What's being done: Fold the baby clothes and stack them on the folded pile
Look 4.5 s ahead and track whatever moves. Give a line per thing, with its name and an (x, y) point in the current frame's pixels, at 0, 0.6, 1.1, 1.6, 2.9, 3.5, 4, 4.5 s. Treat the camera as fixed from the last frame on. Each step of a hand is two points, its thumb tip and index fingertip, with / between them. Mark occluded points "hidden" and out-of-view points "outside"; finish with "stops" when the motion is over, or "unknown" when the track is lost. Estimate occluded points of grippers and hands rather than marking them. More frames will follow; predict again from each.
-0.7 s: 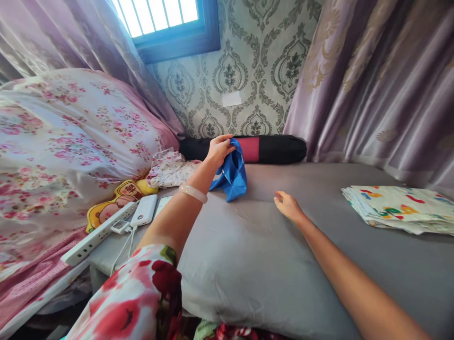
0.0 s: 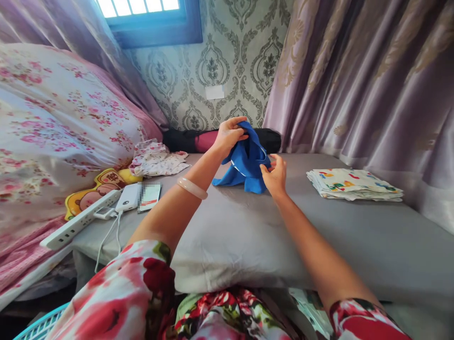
blue Pepsi T-shirt: (246, 162) (244, 173) (266, 176) (262, 186) (252, 156) (251, 142) (253, 137) (249, 160)
left hand: (246, 132)/(249, 119) (226, 149)/(229, 149) (232, 140)/(237, 144) (234, 159)/(233, 158) (226, 110)/(224, 111) unknown
right hand: (262, 165)/(267, 157) (268, 150)/(267, 154) (280, 130)/(278, 137) (272, 153)/(274, 156) (280, 108)/(283, 111) (284, 94)/(283, 100) (283, 98)/(280, 105) (286, 99)/(282, 106)

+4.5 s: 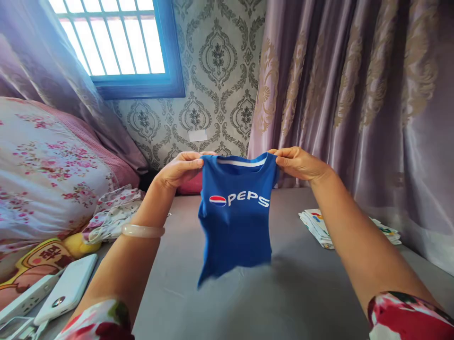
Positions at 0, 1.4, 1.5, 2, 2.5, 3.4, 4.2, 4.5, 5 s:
blue Pepsi T-shirt: (236, 215) (241, 197) (241, 197) (240, 200) (243, 262) (240, 283) (240, 273) (241, 272) (236, 269)
left hand: (212, 161)/(209, 162) (208, 150)/(210, 150) (210, 149)/(212, 150) (198, 147)/(198, 145) (198, 166)/(198, 167) (214, 212)/(213, 214) (215, 212)/(214, 213) (218, 212)/(216, 213) (207, 213)/(202, 219)
right hand: (268, 157)/(264, 160) (272, 157)/(268, 156) (274, 156)/(271, 153) (292, 147)/(289, 143) (281, 167)/(276, 169) (255, 214)/(253, 216) (245, 209)/(245, 212) (244, 211)/(244, 211) (259, 210)/(261, 216)

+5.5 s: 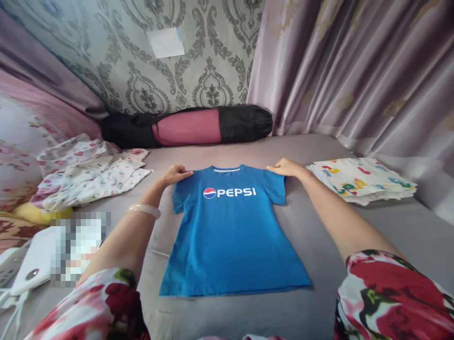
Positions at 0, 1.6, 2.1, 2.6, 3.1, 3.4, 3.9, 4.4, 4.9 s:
blue Pepsi T-shirt: (231, 225) (233, 222) (231, 219) (230, 214) (233, 219) (233, 221) (230, 219) stops
left hand: (195, 175)/(183, 177) (211, 164)/(208, 166) (183, 180)/(176, 182) (174, 187)/(165, 187) (178, 247)/(170, 259) (180, 259)/(168, 274) (178, 260)/(164, 270) (189, 214)/(182, 215) (184, 207)/(181, 202)
right hand: (268, 172)/(280, 176) (247, 163)/(247, 164) (278, 174)/(279, 174) unknown

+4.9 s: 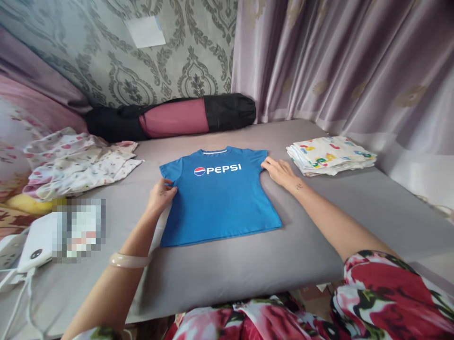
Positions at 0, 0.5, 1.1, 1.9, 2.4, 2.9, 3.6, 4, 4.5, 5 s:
left hand: (177, 188)/(174, 184) (227, 209)/(227, 195) (214, 213)/(210, 199) (241, 224)/(238, 204) (220, 206)/(212, 192) (220, 206)/(205, 191) (204, 198)/(187, 188) (205, 198)/(188, 188) (204, 197)/(193, 187) unknown
right hand: (269, 169)/(261, 169) (229, 201)/(226, 188) (241, 194)/(240, 181) (224, 160)/(226, 153) (231, 148)/(230, 148) (231, 146)/(229, 147) (212, 150)/(211, 152) (202, 148)/(200, 149) (197, 150)/(196, 151) (207, 161)/(212, 152)

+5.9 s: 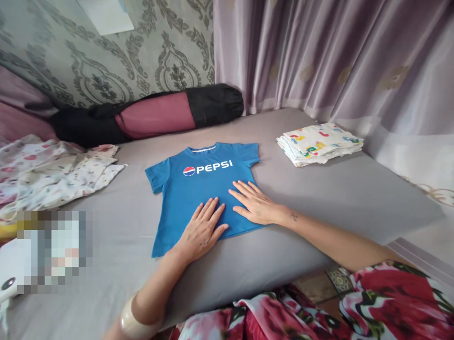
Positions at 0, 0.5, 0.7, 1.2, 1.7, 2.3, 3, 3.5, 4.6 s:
left hand: (225, 226)/(225, 206) (181, 204)/(179, 193) (191, 186)/(188, 185) (254, 160)/(251, 158) (261, 159)/(259, 153) (240, 145)/(240, 146) (222, 155)/(218, 152) (222, 158)/(222, 151) (220, 161)/(220, 151)
right hand: (235, 209)/(229, 191) (250, 201)/(247, 185) (255, 195)/(252, 179) (257, 192)/(264, 198) (258, 203)/(262, 205) (262, 205)/(262, 204) (256, 215)/(249, 214) (250, 194)/(241, 181) (228, 152)/(227, 146)

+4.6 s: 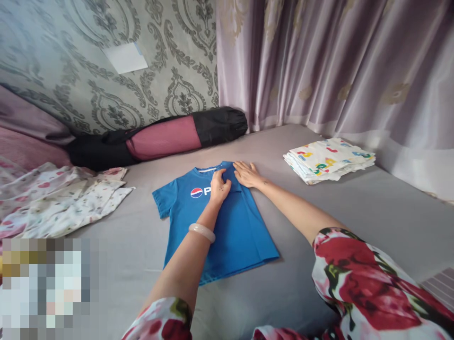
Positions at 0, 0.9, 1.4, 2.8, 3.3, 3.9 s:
left hand: (227, 181)/(227, 170) (229, 182)/(232, 183) (218, 182)/(222, 177) (197, 242)/(192, 226) (197, 244)/(193, 228) (197, 246)/(193, 229)
right hand: (235, 171)/(233, 165) (241, 166)/(234, 161) (225, 172)/(230, 164) (228, 176)/(228, 168) (235, 208)/(234, 192) (241, 244)/(234, 219)

